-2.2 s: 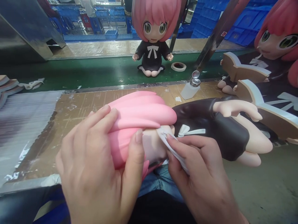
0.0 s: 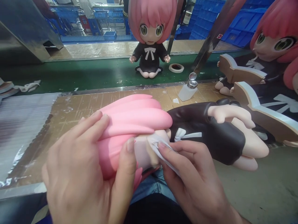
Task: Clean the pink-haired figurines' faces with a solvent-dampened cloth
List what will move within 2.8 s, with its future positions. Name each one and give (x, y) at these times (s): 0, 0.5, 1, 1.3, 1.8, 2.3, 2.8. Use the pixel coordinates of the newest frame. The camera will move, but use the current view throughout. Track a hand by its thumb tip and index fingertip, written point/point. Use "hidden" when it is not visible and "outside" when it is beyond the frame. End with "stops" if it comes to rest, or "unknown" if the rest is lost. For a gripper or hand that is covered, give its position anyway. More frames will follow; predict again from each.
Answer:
pink-haired figurine in black dress: (165, 132) (163, 134) (153, 132) stops
white wiping cloth: (161, 148) (197, 179) hidden hidden hidden outside outside
left hand: (127, 151)/(105, 117) (115, 154)/(110, 114) unknown
right hand: (170, 161)/(162, 145) (194, 185)/(185, 171) unknown

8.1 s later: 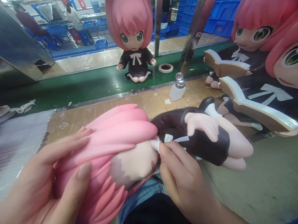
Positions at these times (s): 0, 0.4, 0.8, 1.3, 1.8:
pink-haired figurine in black dress: hidden (146, 147) (142, 149) (141, 153) (138, 145)
white wiping cloth: (156, 146) (148, 162) (138, 157) (145, 155) (135, 152)
right hand: (165, 159)/(155, 149) (157, 175)/(144, 167) (146, 174)/(134, 158) (150, 171)/(139, 156) (136, 164)/(124, 148)

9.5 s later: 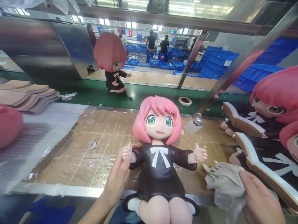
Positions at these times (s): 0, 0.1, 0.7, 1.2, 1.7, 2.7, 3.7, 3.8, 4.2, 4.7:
white wiping cloth: (226, 185) (228, 186) outside outside outside outside (203, 120) (198, 119) (197, 119) (200, 120)
left hand: (128, 154)/(134, 146) (129, 156)/(131, 145) outside/(258, 198) outside outside/(220, 223) outside unknown
right hand: (239, 170)/(232, 170) (241, 172)/(232, 169) (287, 219)/(259, 223) unknown

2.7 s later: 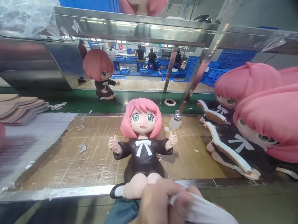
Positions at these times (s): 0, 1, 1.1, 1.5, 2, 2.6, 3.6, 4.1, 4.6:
pink-haired figurine in black dress: (142, 141) (142, 141) (142, 141) (142, 141) (139, 142) (134, 144) stops
white wiping cloth: (203, 210) (181, 117) (178, 117) (177, 116) (179, 116) (154, 134) (147, 140) stops

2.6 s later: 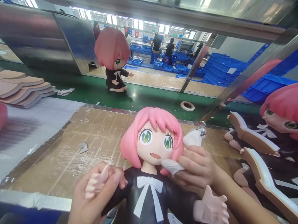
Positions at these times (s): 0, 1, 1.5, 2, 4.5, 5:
white wiping cloth: (179, 159) (168, 164) (164, 161) (167, 164) (162, 161) (164, 165)
left hand: (119, 168)/(116, 186) (123, 170)/(116, 191) (123, 170)/(116, 194) (122, 169)/(117, 191) unknown
right hand: (178, 173)/(175, 169) (166, 168)/(165, 171) (166, 172)/(165, 173) (165, 170)/(165, 171) (162, 167)/(163, 170) (164, 167)/(162, 169)

